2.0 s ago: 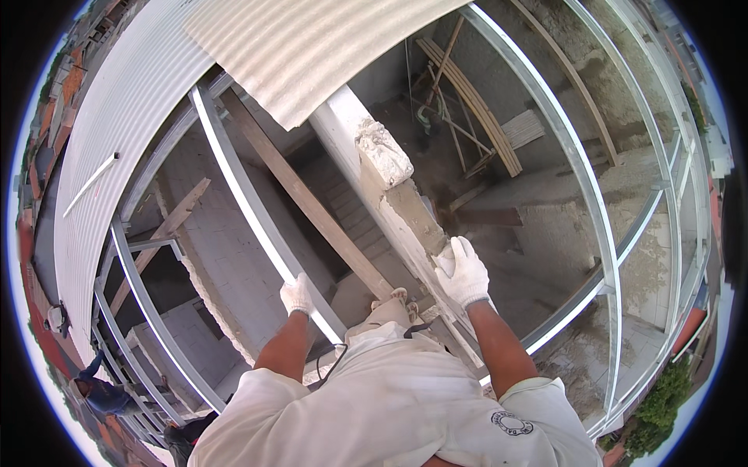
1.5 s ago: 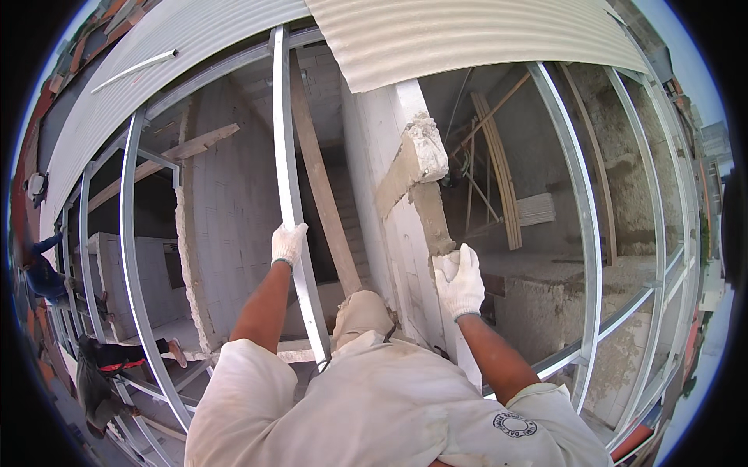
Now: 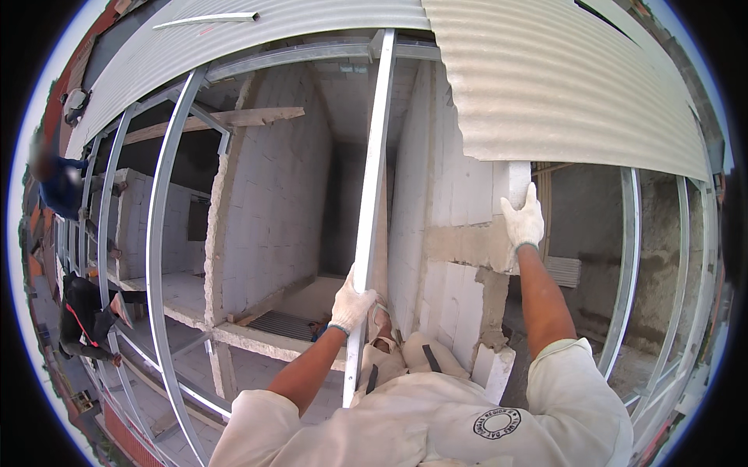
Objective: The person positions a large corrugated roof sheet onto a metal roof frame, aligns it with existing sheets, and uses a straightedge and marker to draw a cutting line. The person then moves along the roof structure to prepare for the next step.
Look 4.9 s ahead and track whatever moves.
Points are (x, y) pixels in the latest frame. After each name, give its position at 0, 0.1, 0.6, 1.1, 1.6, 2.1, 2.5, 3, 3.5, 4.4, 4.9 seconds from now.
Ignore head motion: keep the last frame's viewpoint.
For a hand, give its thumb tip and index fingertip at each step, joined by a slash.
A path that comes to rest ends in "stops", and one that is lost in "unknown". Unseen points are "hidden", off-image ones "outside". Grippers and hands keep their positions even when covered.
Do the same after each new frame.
beige corrugated roof sheet: (561, 82) (561, 82) (561, 82) (561, 82) (561, 82) (561, 82) (561, 82) (561, 82) (561, 82) (561, 82) (578, 60)
left hand: (372, 293)/(357, 265) (373, 293)/(358, 264) (384, 285)/(364, 257) (393, 183)/(372, 162) (383, 194)/(368, 176) (382, 209)/(367, 200) (388, 112)/(363, 110) (379, 102)/(367, 104) (379, 103)/(368, 98) (437, 32)/(437, 38) outside/(455, 12)
right hand: (503, 202)/(533, 183) (503, 202)/(534, 184) (504, 209)/(534, 188) (504, 217)/(538, 203) (500, 194)/(539, 197) (498, 203)/(535, 203) (496, 200)/(532, 203) (494, 192)/(525, 199) (483, 200)/(513, 206) (549, 160)/(546, 160) (570, 103)/(564, 105)

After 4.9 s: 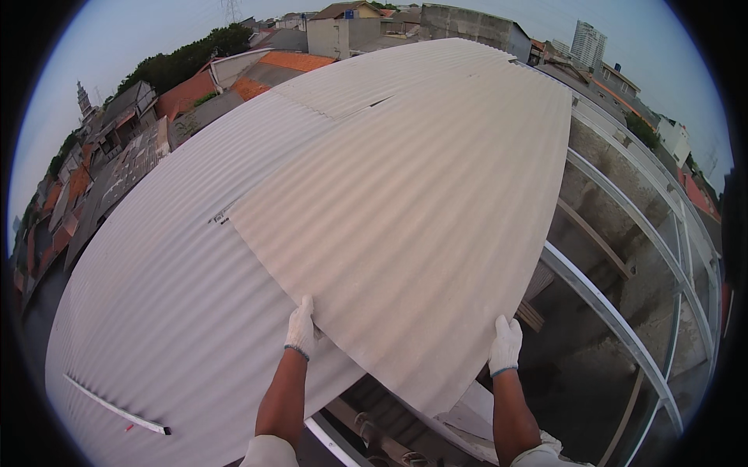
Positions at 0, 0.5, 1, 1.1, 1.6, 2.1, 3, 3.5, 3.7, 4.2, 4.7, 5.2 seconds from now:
beige corrugated roof sheet: (438, 193) (416, 176) (425, 175) (423, 176) (422, 172) stops
left hand: (308, 295)/(315, 301) (285, 255)/(295, 265) (280, 256)/(285, 263) (279, 256)/(285, 261) (280, 262)/(283, 265) (283, 262)/(286, 266) (284, 263)/(289, 264) (281, 250)/(287, 256) stops
right hand: (501, 318)/(495, 321) (461, 289)/(456, 293) (438, 296)/(436, 305) (438, 296)/(436, 304) (440, 297)/(439, 306) (440, 300)/(440, 309) (441, 299)/(441, 308) (449, 291)/(444, 296) (450, 293)/(443, 298) (446, 292)/(441, 300) (444, 292)/(440, 299) (441, 288)/(437, 293)

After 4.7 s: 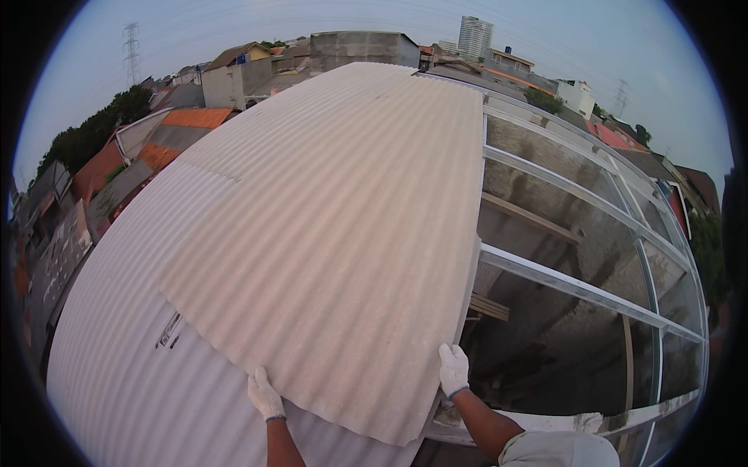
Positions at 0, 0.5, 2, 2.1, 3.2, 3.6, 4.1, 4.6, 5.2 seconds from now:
left hand: (256, 367)/(262, 369) (256, 368)/(261, 369) (256, 374)/(260, 371) (255, 374)/(259, 371) (246, 379)/(252, 377) stops
right hand: (442, 347)/(439, 355) (439, 345)/(434, 350) (445, 347)/(440, 343) (445, 347)/(439, 343) (434, 365)/(432, 368) (434, 366)/(433, 371) (435, 364)/(432, 367) (436, 364)/(432, 367) (437, 356)/(432, 352)

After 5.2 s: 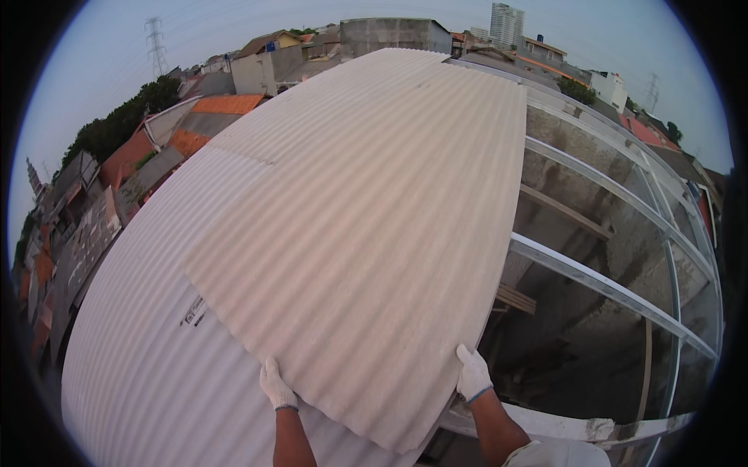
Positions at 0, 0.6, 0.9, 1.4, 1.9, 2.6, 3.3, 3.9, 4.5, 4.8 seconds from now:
beige corrugated roof sheet: (389, 208) (389, 209) (390, 208) (389, 208) (389, 207) (386, 208) (387, 208) (389, 204) (393, 192) (393, 198)
left hand: (268, 357)/(274, 355) (269, 358)/(275, 356) (268, 357)/(274, 356) (269, 357)/(275, 356) (269, 356)/(275, 353) (270, 356)/(277, 354) (274, 355)/(282, 354) (276, 358)/(281, 357) (272, 353)/(278, 353) (286, 341)/(293, 348)
right hand: (460, 345)/(455, 340) (459, 344)/(457, 337) (460, 342)/(457, 334) (459, 342)/(458, 335) (460, 342)/(457, 337) (463, 338)/(460, 335) (467, 333)/(463, 330) (467, 340)/(463, 339) (468, 329)/(462, 326) (486, 306)/(477, 307)

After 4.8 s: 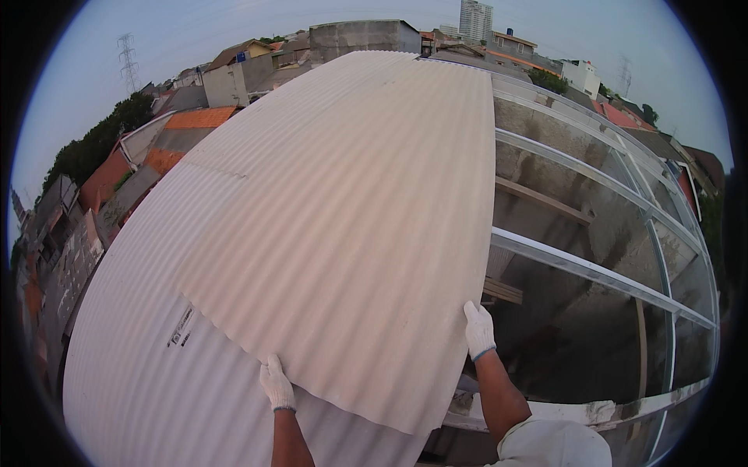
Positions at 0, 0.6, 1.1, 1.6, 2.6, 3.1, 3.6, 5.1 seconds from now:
beige corrugated roof sheet: (366, 202) (375, 194) (374, 193) (375, 201) (380, 200) (384, 197) (385, 181) (381, 170)
left hand: (272, 354)/(280, 361) (299, 332)/(296, 330) (299, 334)/(295, 329) (297, 336)/(293, 328) (301, 331)/(304, 339) (314, 305)/(318, 312) (321, 293)/(314, 290) (305, 383)/(279, 373)
right hand: (469, 302)/(460, 303) (478, 280)/(473, 286) (474, 290)/(467, 293) (477, 292)/(471, 299) (481, 281)/(483, 287) (488, 254)/(485, 263) (492, 235)/(494, 246) (364, 287)/(366, 263)

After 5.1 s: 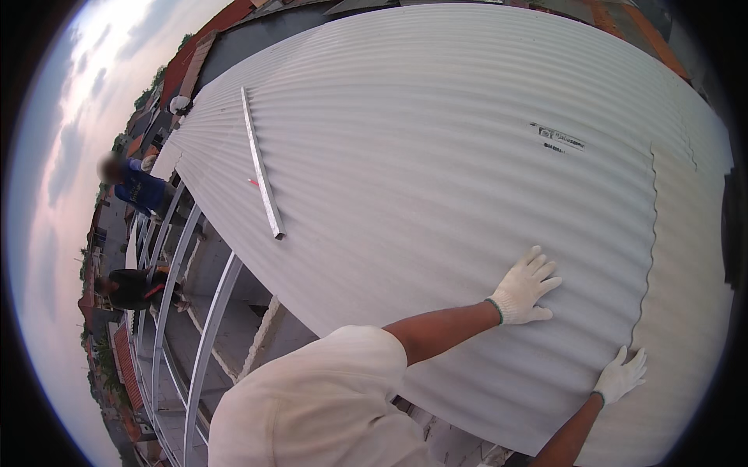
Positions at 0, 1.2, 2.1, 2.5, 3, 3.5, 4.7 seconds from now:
silver metal straightedge bar: (257, 161) (366, 160) (462, 202) (480, 207) (512, 233) (504, 241) (434, 208)
left hand: (549, 309)/(555, 277) (456, 218)/(452, 227) (360, 176)/(369, 147) (363, 164)/(368, 152) (362, 186)/(359, 169) (351, 186)/(350, 173) (424, 333)/(428, 303)
right hand: (626, 351)/(645, 350) (618, 349)/(634, 352) (620, 349)/(635, 354) (527, 258)/(545, 240) (553, 267)/(577, 267) (548, 268)/(575, 267) (522, 395)/(548, 384)

